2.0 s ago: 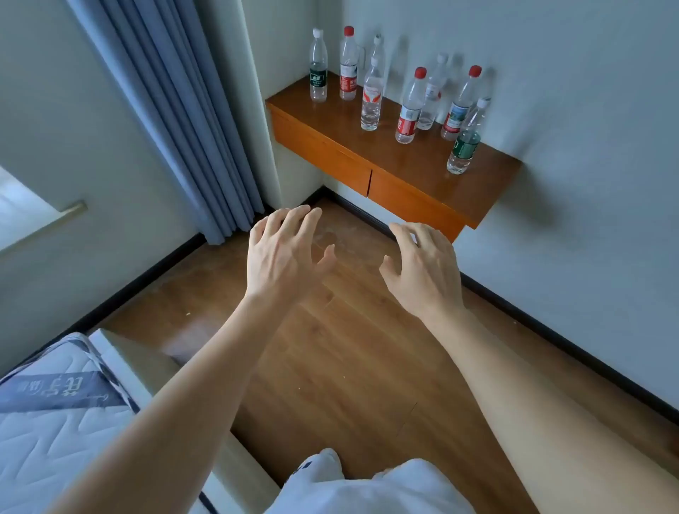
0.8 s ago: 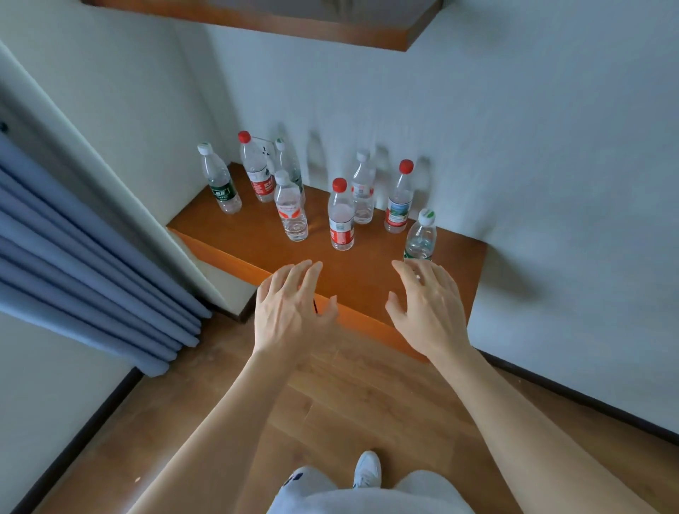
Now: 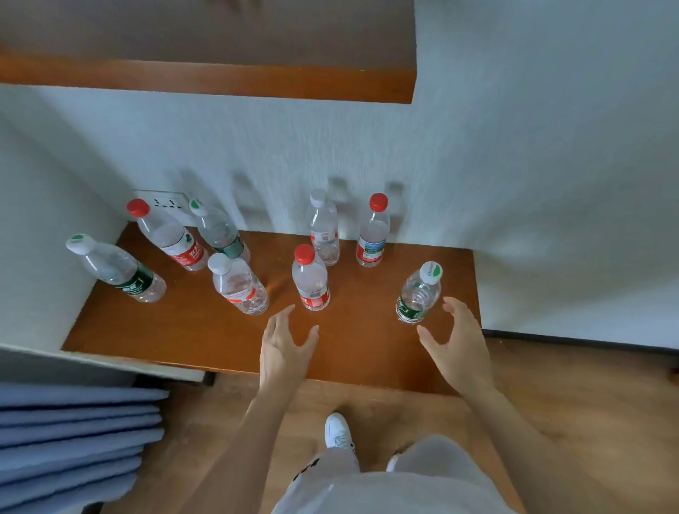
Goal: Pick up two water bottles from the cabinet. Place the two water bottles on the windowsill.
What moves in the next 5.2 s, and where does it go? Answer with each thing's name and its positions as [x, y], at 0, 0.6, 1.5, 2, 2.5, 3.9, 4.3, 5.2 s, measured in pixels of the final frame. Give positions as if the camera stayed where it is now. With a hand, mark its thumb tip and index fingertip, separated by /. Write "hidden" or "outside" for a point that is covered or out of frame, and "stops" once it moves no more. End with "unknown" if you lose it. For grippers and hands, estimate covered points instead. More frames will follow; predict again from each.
red-capped water bottle with red label: [311, 280] [308, 275] [336, 238] [293, 254] [116, 496] hidden hidden hidden
white-capped water bottle with green label: [418, 295] [420, 289] [441, 227] [379, 232] [218, 371] hidden hidden hidden
left hand: [317, 326]/[291, 305] [338, 287]/[297, 265] [369, 242]/[328, 215] [333, 252]/[290, 230] [167, 450]/[107, 474] unknown
right hand: [415, 332]/[442, 302] [391, 301]/[423, 280] [406, 233]/[441, 212] [347, 250]/[368, 207] [189, 422]/[184, 351] unknown

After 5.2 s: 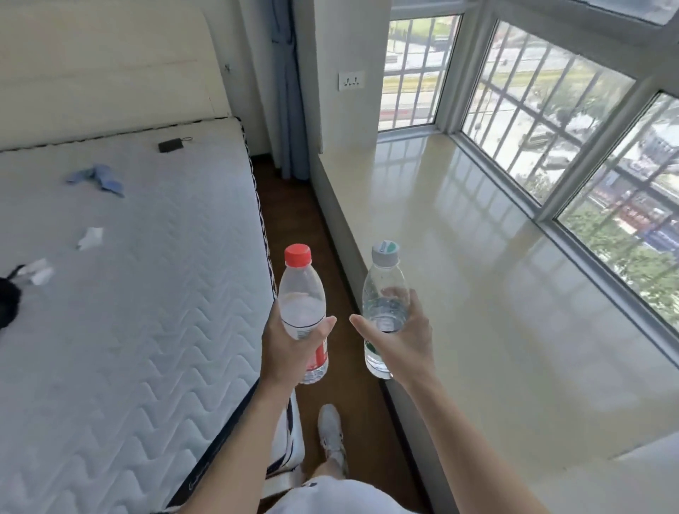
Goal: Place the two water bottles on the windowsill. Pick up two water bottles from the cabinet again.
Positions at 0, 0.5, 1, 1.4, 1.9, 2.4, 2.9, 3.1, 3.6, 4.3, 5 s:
red-capped water bottle with red label: [303, 314] [262, 162] [265, 111] [290, 59] [331, 44] [378, 49] [395, 100] [396, 118] [396, 131] [392, 135] [392, 135]
white-capped water bottle with green label: [384, 309] [322, 165] [313, 114] [327, 65] [358, 57] [396, 57] [408, 113] [409, 131] [406, 145] stops
left hand: [333, 319]/[296, 288] [291, 183]/[267, 163] [286, 130]/[266, 115] [306, 76]/[291, 71] [344, 68]/[336, 61] [382, 76]/[385, 72] [393, 124]/[397, 117] [396, 140]/[398, 132] [396, 150]/[399, 146] [379, 148]/[389, 137] [398, 62]/[412, 47]
right hand: [351, 320]/[381, 297] [306, 187]/[327, 173] [300, 135]/[315, 124] [315, 85]/[328, 78] [348, 77]/[361, 71] [387, 73]/[402, 74] [397, 125]/[411, 125] [400, 142]/[413, 139] [397, 151]/[410, 157] [398, 161]/[419, 160] [414, 72]/[431, 66]

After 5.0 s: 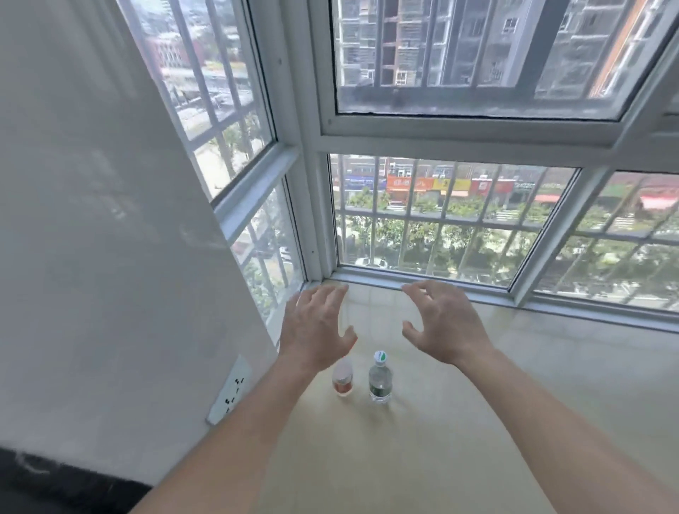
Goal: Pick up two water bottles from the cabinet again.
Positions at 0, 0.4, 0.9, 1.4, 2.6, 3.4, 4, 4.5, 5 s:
left hand: [352, 327]/[343, 284] [416, 328]/[407, 280] [611, 483]/[623, 416] outside unknown
right hand: [405, 325]/[407, 291] [450, 328]/[455, 294] outside unknown

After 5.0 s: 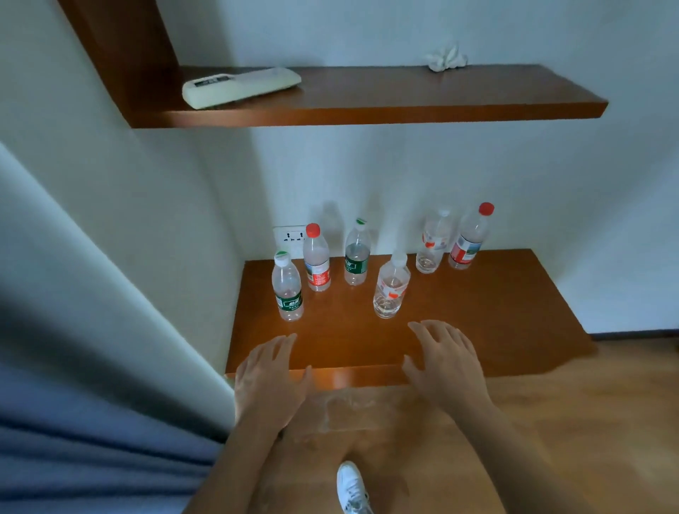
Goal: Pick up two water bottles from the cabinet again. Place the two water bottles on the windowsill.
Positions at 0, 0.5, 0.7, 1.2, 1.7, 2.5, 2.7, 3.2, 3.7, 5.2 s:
white-capped water bottle with green label: [286, 288] [286, 288] [286, 284] [291, 283] [312, 246] [241, 310] [213, 400] outside hidden hidden
white-capped water bottle with red and white label: [392, 286] [392, 286] [392, 285] [391, 283] [396, 234] [300, 261] [270, 315] outside hidden hidden
left hand: [316, 364]/[295, 331] [300, 305]/[272, 285] [311, 295]/[274, 277] [312, 280]/[282, 270] [337, 241]/[308, 228] [272, 283]/[236, 288] [241, 361]/[201, 372] outside unknown
right hand: [401, 355]/[410, 320] [390, 300]/[412, 273] [382, 296]/[400, 267] [372, 294]/[388, 273] [376, 231]/[403, 211] [278, 278]/[293, 238] [256, 349]/[262, 301] outside unknown

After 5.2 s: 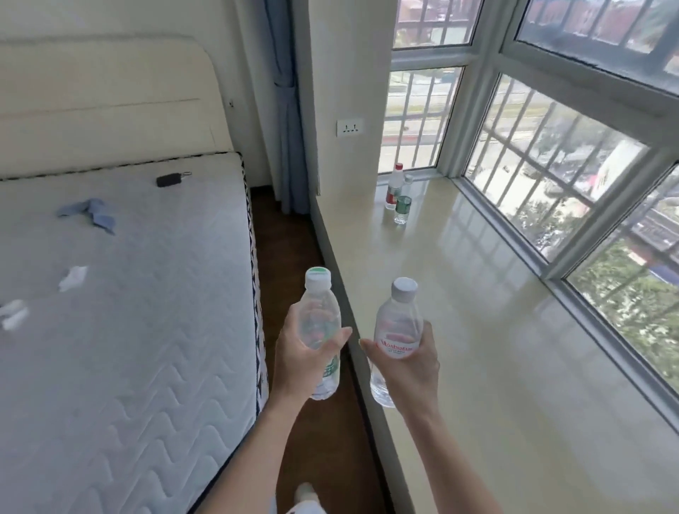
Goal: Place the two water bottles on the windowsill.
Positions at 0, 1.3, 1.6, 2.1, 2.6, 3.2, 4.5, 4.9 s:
white-capped water bottle with green label: [319, 333] [226, 121] [265, 100] [340, 81] [393, 106] [417, 176] [419, 196] [415, 197]
white-capped water bottle with red and white label: [396, 339] [262, 120] [291, 94] [359, 79] [402, 110] [427, 187] [426, 207] [425, 210]
left hand: [350, 331]/[324, 307] [256, 152]/[244, 143] [286, 132]/[276, 118] [354, 126]/[351, 113] [399, 155]/[405, 151] [413, 215]/[418, 207] [415, 232]/[426, 216] [399, 234]/[411, 219]
right hand: [362, 345]/[395, 329] [270, 162]/[288, 153] [293, 136]/[307, 125] [357, 125]/[376, 123] [397, 159]/[412, 165] [419, 220]/[431, 228] [417, 235]/[435, 244] [412, 246]/[438, 253]

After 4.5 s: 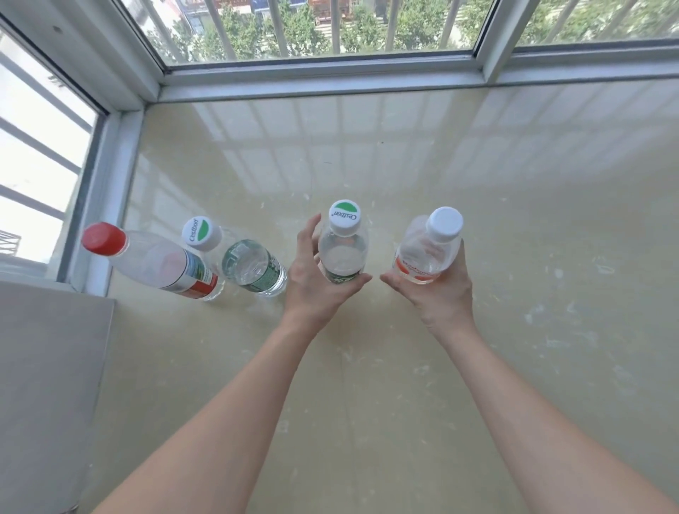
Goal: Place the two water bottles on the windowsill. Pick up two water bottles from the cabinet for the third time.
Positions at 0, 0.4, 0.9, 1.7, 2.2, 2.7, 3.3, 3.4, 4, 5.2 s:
white-capped water bottle with green label: [343, 247] [343, 265] [343, 265] [343, 265] [343, 265] hidden hidden hidden hidden hidden
white-capped water bottle with red and white label: [426, 248] [445, 262] [445, 262] [445, 262] [445, 262] hidden hidden hidden hidden hidden
left hand: [371, 279]/[323, 225] [350, 318]/[299, 263] [301, 381]/[247, 265] unknown
right hand: [383, 277]/[426, 244] [423, 309]/[461, 251] [579, 268]/[589, 160] unknown

